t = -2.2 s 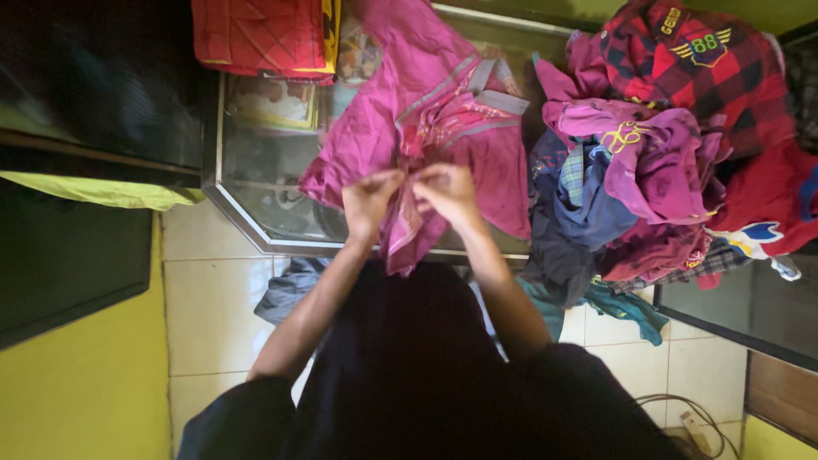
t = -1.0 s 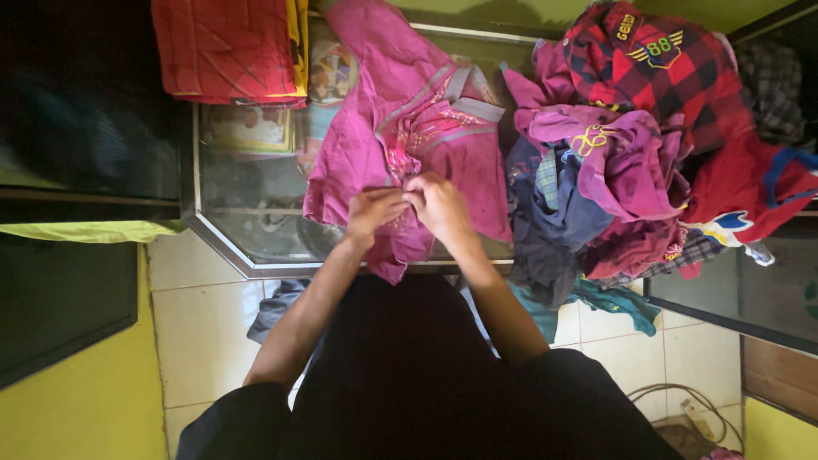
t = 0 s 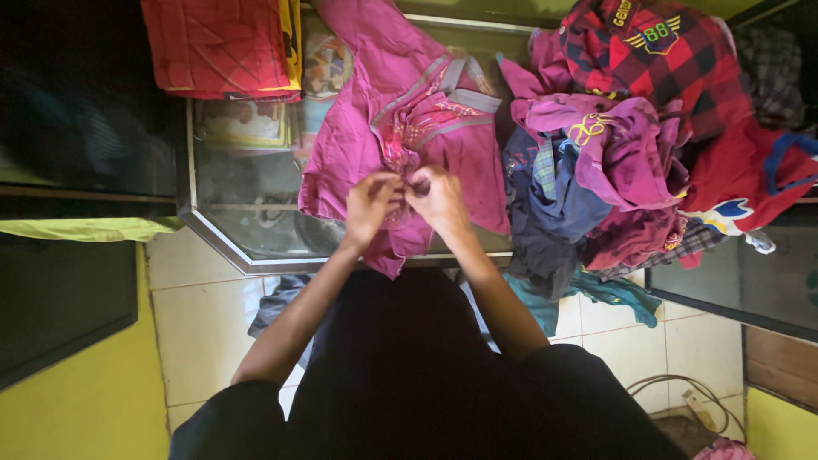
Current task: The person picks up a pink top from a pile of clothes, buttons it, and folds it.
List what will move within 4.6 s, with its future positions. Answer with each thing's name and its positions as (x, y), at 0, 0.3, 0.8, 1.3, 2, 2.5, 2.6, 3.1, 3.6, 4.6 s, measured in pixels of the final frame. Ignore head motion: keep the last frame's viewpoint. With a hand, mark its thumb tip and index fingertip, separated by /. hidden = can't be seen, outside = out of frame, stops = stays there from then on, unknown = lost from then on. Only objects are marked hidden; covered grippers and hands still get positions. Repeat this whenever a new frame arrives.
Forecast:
pink top with grey trim and patterned front: (403, 134) (401, 135) (407, 132) (405, 136) (397, 143) (385, 149) (380, 149) (382, 173) (382, 133) (383, 168)
left hand: (392, 182)/(398, 177) (393, 179)/(399, 170) (403, 204)/(403, 186) (378, 215)/(383, 206) (296, 171)/(309, 164) (310, 203)/(310, 180) (354, 221)/(345, 190) (316, 194)/(296, 188) (288, 130)/(278, 117) (338, 201)/(332, 190)
right hand: (408, 189)/(414, 180) (410, 188)/(410, 174) (418, 185)/(418, 173) (416, 184)/(415, 176) (421, 179)/(413, 174) (431, 188)/(429, 170) (436, 180)/(442, 154) (449, 143)/(463, 144) (433, 24)/(445, 21) (421, 151)/(425, 154)

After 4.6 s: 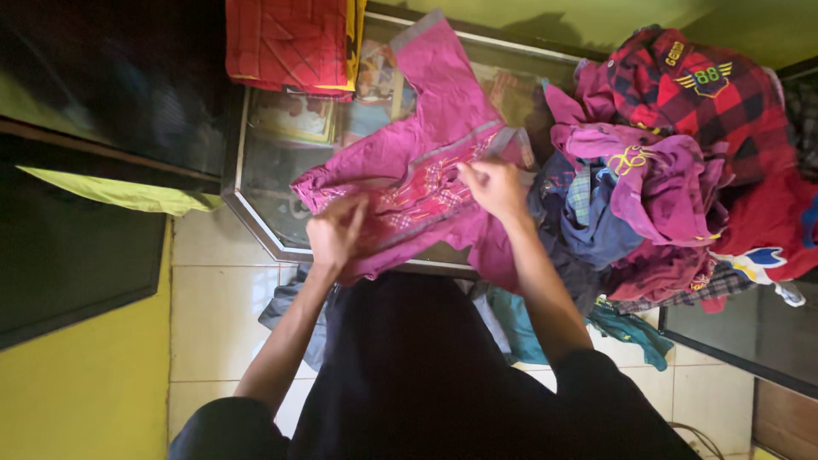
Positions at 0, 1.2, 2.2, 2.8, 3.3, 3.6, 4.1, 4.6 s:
pink top with grey trim and patterned front: (419, 185) (412, 172) (405, 180) (410, 196) (416, 201) (419, 202) (415, 190) (410, 148)
left hand: (373, 211)/(368, 200) (317, 144)/(308, 146) (403, 245)/(391, 185) (355, 288)/(380, 261) (349, 297)/(360, 283) (340, 283)/(340, 280) (344, 238)/(327, 222) (316, 152)/(288, 130)
right hand: (457, 173)/(460, 177) (388, 172)/(374, 163) (444, 179)/(454, 138) (516, 303)/(507, 274) (524, 283)/(537, 284) (553, 261)/(558, 254) (545, 196)/(552, 183) (479, 25)/(509, 1)

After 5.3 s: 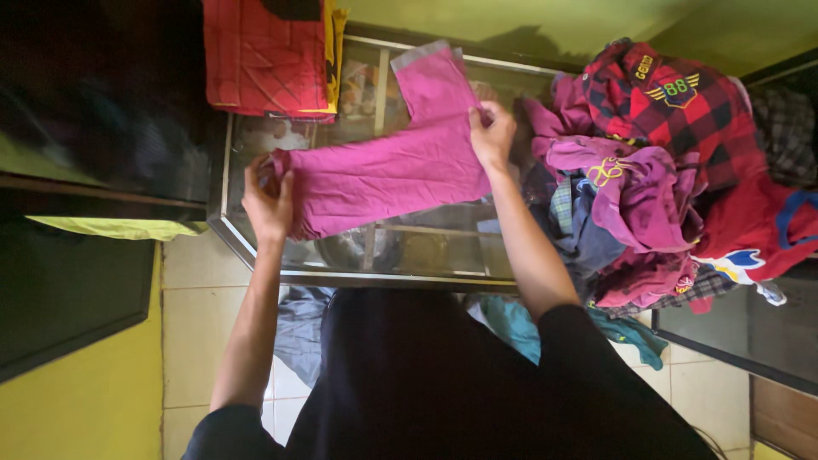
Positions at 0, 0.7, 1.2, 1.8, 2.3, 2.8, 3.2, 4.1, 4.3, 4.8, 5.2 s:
pink top with grey trim and patterned front: (396, 169) (396, 178) (390, 179) (386, 182) (393, 182) (376, 185) (392, 191) (381, 194) (382, 190) (368, 172) (364, 176)
left hand: (289, 173)/(268, 154) (307, 189)/(274, 157) (259, 199)/(249, 170) (348, 201)/(324, 163) (355, 202)/(337, 171) (442, 186)/(431, 163) (392, 184)/(400, 167) (301, 206)/(271, 211) (301, 207)/(281, 209) (292, 187)/(305, 176) (300, 182)/(310, 175)
right hand: (471, 108)/(477, 105) (477, 116)/(486, 111) (472, 120)/(483, 110) (408, 150)/(410, 113) (445, 106)/(442, 71) (454, 181)/(454, 170) (435, 189)/(442, 167) (453, 202)/(483, 208) (450, 195)/(473, 179) (384, 189)/(367, 173) (374, 197)/(346, 184)

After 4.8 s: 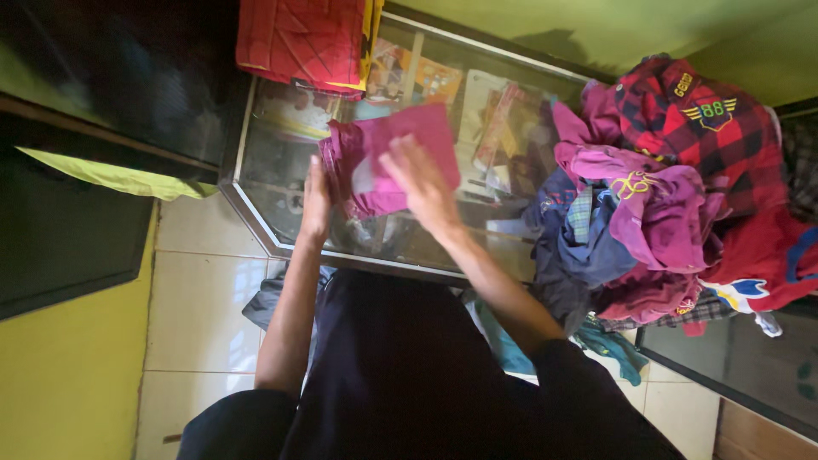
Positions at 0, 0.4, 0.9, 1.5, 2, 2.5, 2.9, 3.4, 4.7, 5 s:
pink top with grey trim and patterned front: (394, 156) (389, 160) (381, 154) (385, 199) (357, 161) (302, 15) (301, 17) (276, 26) (329, 14) (329, 14)
pink button shirt with yellow embroidery: (652, 207) (652, 207) (652, 207) (652, 207) (652, 207) (652, 207) (652, 207) (652, 207) (581, 257) (538, 251)
left hand: (316, 161)/(328, 152) (325, 157)/(333, 151) (349, 172)/(340, 153) (344, 186)/(345, 156) (319, 125)/(306, 74) (280, 56)/(255, 12) (275, 61)/(267, 33) (298, 106)/(280, 74) (533, 183)/(537, 172) (458, 149)/(461, 132)
right hand: (408, 175)/(395, 156) (396, 182)/(371, 165) (375, 192)/(349, 171) (378, 170)/(377, 135) (360, 158)/(360, 115) (321, 1)/outside outside (301, 81)/(294, 39) (537, 280)/(576, 274) (488, 258)/(514, 253)

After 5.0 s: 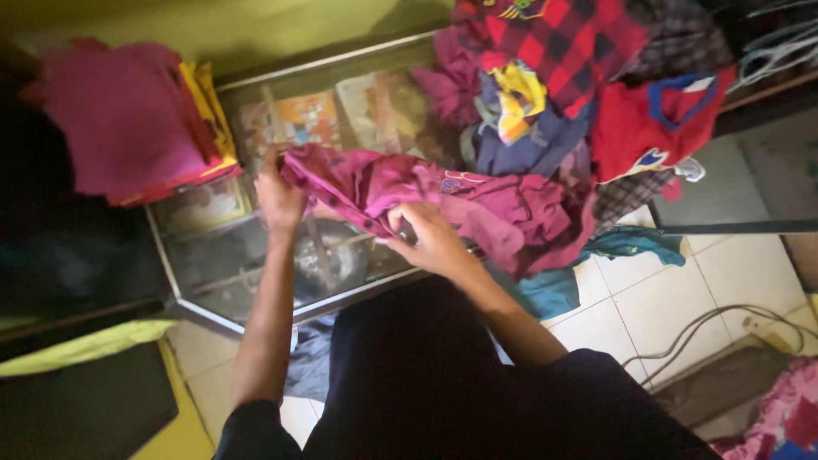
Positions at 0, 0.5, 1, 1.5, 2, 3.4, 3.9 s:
pink button shirt with yellow embroidery: (435, 204) (423, 200) (328, 172) (283, 197) (297, 289) (331, 210) (334, 211)
left hand: (306, 163)/(296, 148) (411, 229)/(405, 191) (217, 119)/(212, 82) (223, 121)/(205, 78) (156, 276)/(182, 259) (351, 207)/(326, 167) (317, 203)/(312, 191)
right hand: (387, 240)/(405, 222) (421, 212)/(408, 193) (426, 185)/(421, 179) (301, 202)/(303, 175) (476, 198)/(460, 187) (346, 214)/(334, 185) (388, 183)/(397, 159)

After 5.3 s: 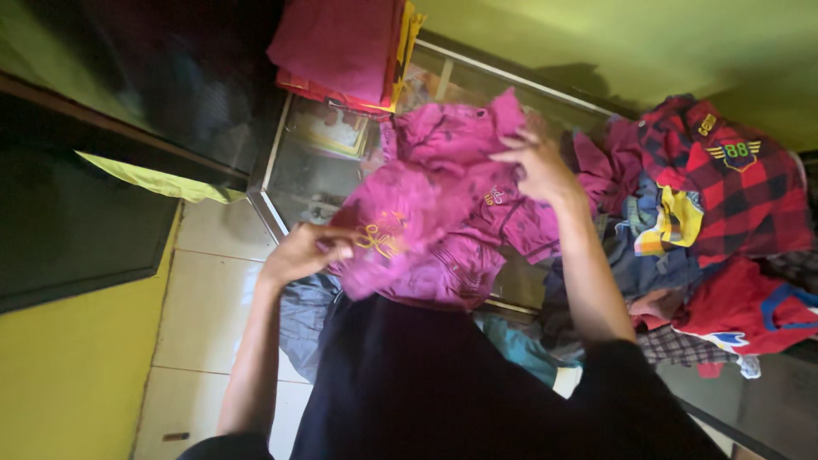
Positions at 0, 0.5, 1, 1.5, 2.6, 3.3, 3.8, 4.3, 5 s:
pink button shirt with yellow embroidery: (441, 204) (441, 215) (414, 185) (428, 202) (441, 226) (449, 227) (442, 227) (443, 227) (449, 234)
left hand: (352, 253)/(353, 233) (380, 221)/(363, 199) (336, 187)/(324, 167) (360, 210)/(362, 200) (479, 212)/(474, 197) (473, 214)/(472, 208) (468, 215)/(468, 208) (464, 212)/(464, 206) (477, 225)/(477, 218)
right hand: (519, 161)/(489, 153) (410, 131)/(413, 100) (490, 94)/(507, 75) (507, 260)/(512, 250) (514, 188)/(511, 185) (480, 242)/(481, 232) (483, 235)/(493, 237) (462, 230)/(478, 234) (486, 227)/(486, 226)

